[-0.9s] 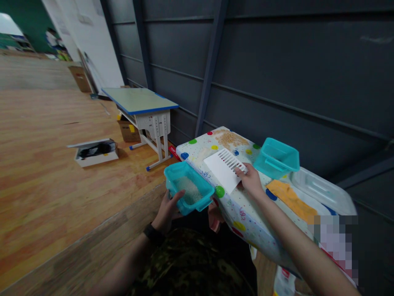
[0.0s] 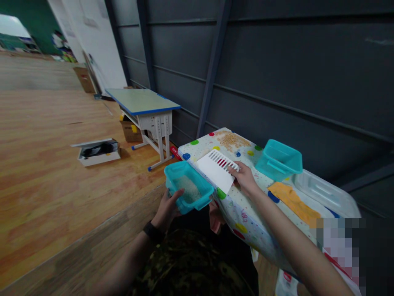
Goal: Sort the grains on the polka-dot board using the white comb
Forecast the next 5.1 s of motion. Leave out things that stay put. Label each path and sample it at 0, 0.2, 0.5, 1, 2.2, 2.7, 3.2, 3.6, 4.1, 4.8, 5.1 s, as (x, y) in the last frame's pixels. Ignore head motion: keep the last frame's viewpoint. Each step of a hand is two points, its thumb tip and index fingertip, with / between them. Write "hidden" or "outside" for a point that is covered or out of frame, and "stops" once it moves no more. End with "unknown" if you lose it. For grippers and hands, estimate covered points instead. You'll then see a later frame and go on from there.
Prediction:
white comb scraper: (217, 169) (219, 163) (217, 161) (220, 162) (235, 154) (229, 152) (229, 155) (229, 158) (224, 164) (221, 160) (215, 161)
right hand: (226, 165)/(229, 165) (227, 162)/(230, 162) (224, 159)/(227, 159) (226, 160)/(231, 160) (242, 154)/(245, 155) (235, 150)/(239, 152) unknown

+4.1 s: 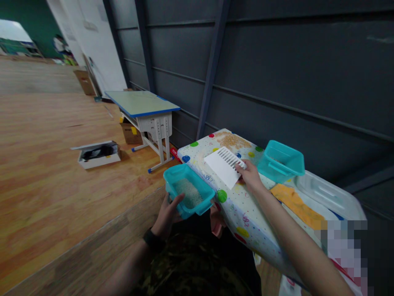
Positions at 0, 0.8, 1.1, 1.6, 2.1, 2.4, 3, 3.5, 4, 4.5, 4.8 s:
white comb scraper: (225, 166) (221, 162) (215, 164) (217, 160) (234, 152) (223, 154) (221, 146) (213, 143) (207, 145) (207, 152) (214, 151)
right hand: (232, 164)/(237, 164) (228, 160)/(233, 160) (224, 161)/(227, 161) (223, 159)/(228, 158) (240, 151)/(243, 152) (230, 152)/(233, 152) (228, 145)/(230, 143) (220, 141)/(221, 139) (215, 142)/(213, 139) (215, 149)/(215, 147) (222, 148)/(222, 145)

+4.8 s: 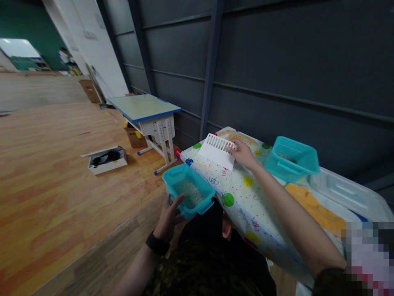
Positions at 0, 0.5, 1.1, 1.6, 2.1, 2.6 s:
white comb scraper: (218, 151) (226, 156) (221, 176) (223, 162) (218, 163) (210, 162)
right hand: (226, 148)/(226, 145) (232, 155)/(234, 154) (230, 172)/(233, 173) (229, 159)/(232, 159) (224, 160)/(227, 159) (217, 160)/(220, 158)

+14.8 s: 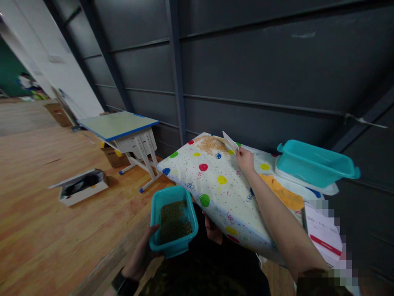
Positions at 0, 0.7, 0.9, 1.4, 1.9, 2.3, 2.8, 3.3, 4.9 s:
white comb scraper: (231, 143) (223, 146) (215, 149) (208, 151) (207, 155) (209, 153) (206, 154) (205, 161) (227, 167)
teal container of brown grains: hidden (172, 215) (172, 212) (167, 206) (166, 197) (168, 198) (167, 198) (167, 199) (186, 223)
right hand: (236, 151)/(233, 151) (227, 156)/(223, 158) (223, 158)/(219, 156) (219, 159)/(215, 157) (216, 162)/(212, 159) (217, 160)/(214, 161) (214, 160)/(213, 164) (214, 165)/(211, 164) (238, 171)/(243, 179)

